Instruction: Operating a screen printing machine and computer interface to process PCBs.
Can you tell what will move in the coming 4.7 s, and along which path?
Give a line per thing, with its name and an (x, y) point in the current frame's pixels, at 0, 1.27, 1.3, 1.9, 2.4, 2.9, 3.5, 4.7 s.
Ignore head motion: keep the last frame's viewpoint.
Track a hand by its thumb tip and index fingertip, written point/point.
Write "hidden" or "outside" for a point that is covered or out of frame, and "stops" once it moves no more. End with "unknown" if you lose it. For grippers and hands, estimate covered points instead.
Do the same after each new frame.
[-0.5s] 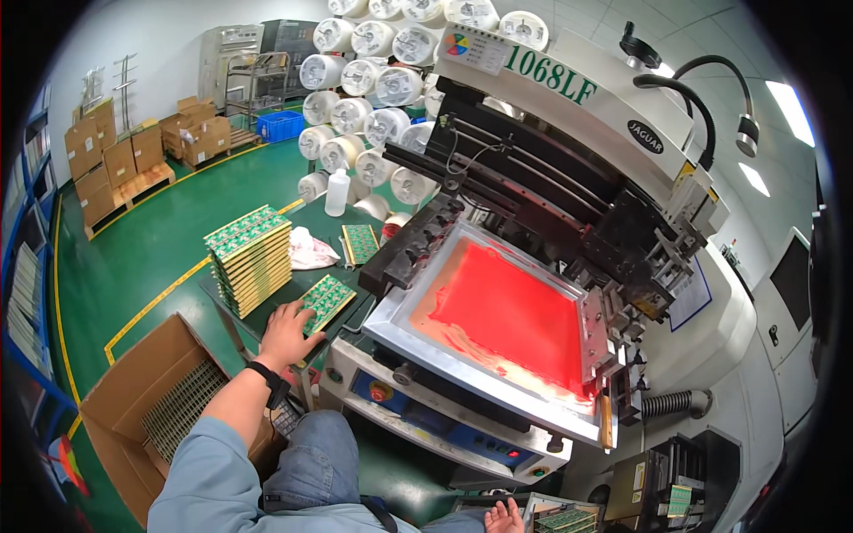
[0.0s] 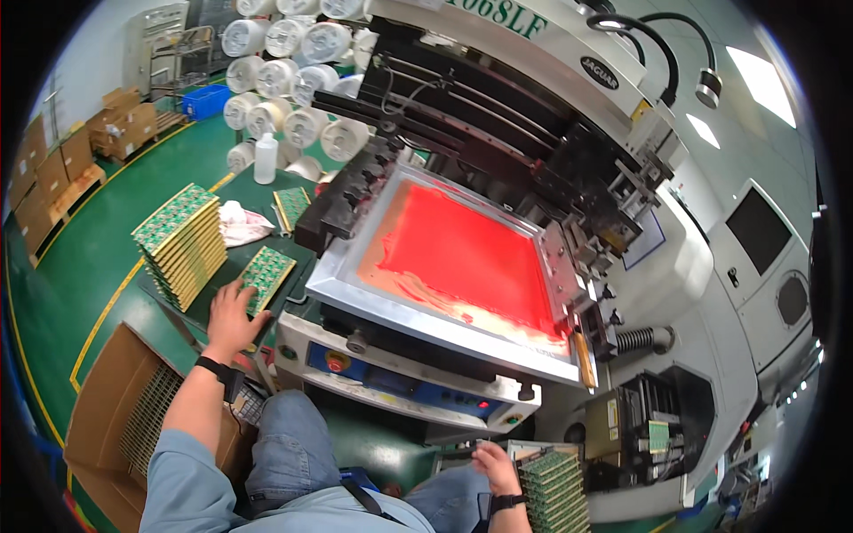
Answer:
green circuit board panel: (264, 278) (264, 278) (264, 278) (264, 278) (264, 278) (260, 284) (309, 273) hidden
green circuit board panel: hidden hidden hidden (536, 368) (604, 361) (508, 391) (512, 400) (525, 399)
left hand: (263, 316)/(252, 291) (264, 316)/(254, 292) (264, 316)/(254, 292) (264, 317)/(254, 295) (257, 314)/(248, 292) (255, 312)/(243, 291) (313, 289)/(315, 257) (391, 267)/(400, 248)
right hand: (482, 451)/(480, 445) (512, 315)/(519, 301) (510, 315)/(518, 300) (504, 317)/(505, 306) (599, 370)/(597, 368) (535, 396)/(531, 397) (542, 363)/(546, 356) (480, 333)/(495, 322)

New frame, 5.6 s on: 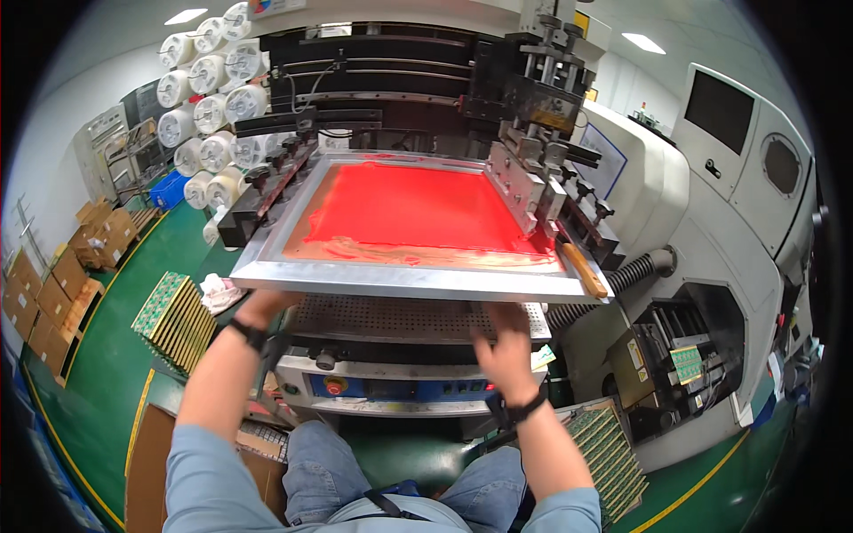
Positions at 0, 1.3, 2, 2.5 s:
green circuit board panel: (538, 358) (536, 351) (672, 457) (647, 530)
left hand: (314, 277)/(316, 260) (215, 323)/(209, 312) (205, 314)/(200, 305) (206, 308)/(201, 298)
right hand: (476, 334)/(487, 311) (524, 366)/(519, 367) (659, 494)/(653, 497) outside

